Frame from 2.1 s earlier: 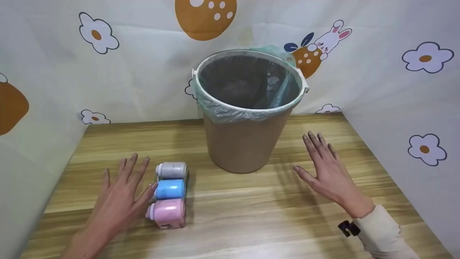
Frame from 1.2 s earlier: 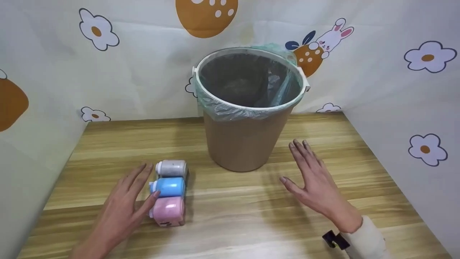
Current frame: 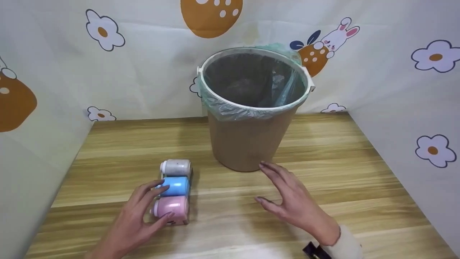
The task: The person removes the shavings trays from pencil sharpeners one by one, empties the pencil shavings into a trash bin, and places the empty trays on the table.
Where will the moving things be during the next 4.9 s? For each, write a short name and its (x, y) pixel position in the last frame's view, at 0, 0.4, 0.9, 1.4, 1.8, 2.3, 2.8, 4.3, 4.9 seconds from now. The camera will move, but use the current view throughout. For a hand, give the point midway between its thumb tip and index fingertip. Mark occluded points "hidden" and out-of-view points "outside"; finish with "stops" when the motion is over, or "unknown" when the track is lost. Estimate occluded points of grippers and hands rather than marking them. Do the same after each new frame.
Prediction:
pink pencil sharpener: (172, 209) (172, 209) (172, 209) (172, 209) (171, 209) (170, 210) (170, 209) (169, 198) (170, 195)
left hand: (168, 203) (171, 205) (170, 209) (169, 214) (168, 214) (168, 214) (167, 213) (167, 201) (169, 197)
right hand: (254, 185) (244, 190) (232, 195) (221, 201) (217, 203) (213, 202) (208, 203) (187, 198) (181, 199)

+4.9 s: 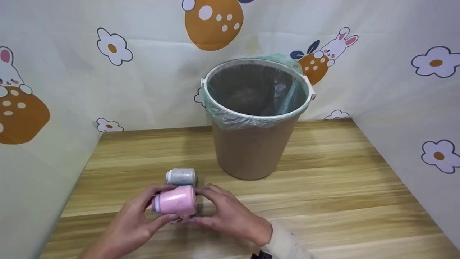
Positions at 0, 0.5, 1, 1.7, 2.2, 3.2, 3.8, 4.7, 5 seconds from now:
pink pencil sharpener: (175, 203) (177, 204) (178, 205) (174, 203) (173, 204) (171, 212) (169, 217) (172, 224) (172, 226)
translucent shavings tray: hidden hidden hidden (200, 204) (204, 205) (209, 202) (214, 198) (228, 189) (236, 186)
left hand: (175, 205) (177, 206) (177, 206) (173, 206) (172, 207) (171, 214) (167, 220) (171, 225) (169, 227)
right hand: (187, 208) (188, 211) (190, 210) (201, 205) (208, 207) (214, 203) (220, 199) (234, 191) (242, 188)

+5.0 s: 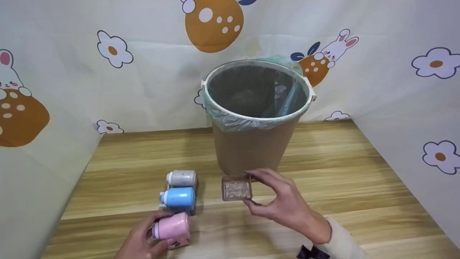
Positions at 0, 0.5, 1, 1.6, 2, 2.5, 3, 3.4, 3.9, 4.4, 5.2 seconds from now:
translucent shavings tray: (236, 189) (243, 185) (243, 172) (257, 151) (265, 131) (276, 113) (281, 104) (285, 93) (283, 88) (288, 93) (279, 91)
right hand: (243, 191) (250, 186) (251, 174) (266, 154) (276, 136) (285, 120) (290, 109) (291, 99) (289, 94) (285, 97) (276, 98)

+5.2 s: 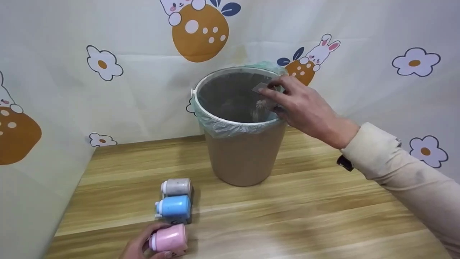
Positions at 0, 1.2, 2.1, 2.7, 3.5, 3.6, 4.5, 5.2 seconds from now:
translucent shavings tray: (265, 96) (262, 95) (263, 92) (262, 91) (259, 103) (259, 105) (257, 122) (253, 137)
right hand: (263, 103) (265, 107) (266, 104) (264, 100) (266, 108) (265, 109) (266, 123) (263, 140)

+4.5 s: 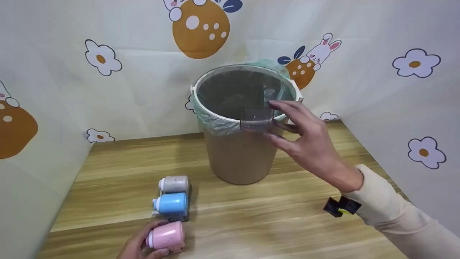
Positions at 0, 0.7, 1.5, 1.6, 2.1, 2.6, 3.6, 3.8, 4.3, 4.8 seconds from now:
translucent shavings tray: (257, 119) (253, 135) (250, 159) (251, 161) (247, 168) (244, 178) (243, 185) (243, 189) (243, 195) (242, 204)
left hand: (163, 236) (163, 237) (164, 238) (164, 238) (164, 239) (159, 229) (157, 211) (160, 209) (164, 207) (168, 208)
right hand: (265, 122) (263, 139) (258, 161) (257, 163) (253, 171) (250, 180) (248, 188) (248, 191) (248, 198) (247, 207)

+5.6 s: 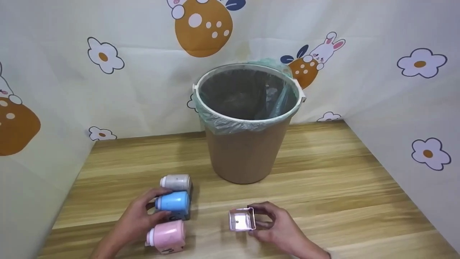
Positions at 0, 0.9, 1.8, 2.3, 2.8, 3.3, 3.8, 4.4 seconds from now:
translucent shavings tray: (241, 219) (241, 231) stops
right hand: (246, 222) (246, 234) (244, 235) (244, 235) (245, 235) (244, 229) (241, 224) (236, 217)

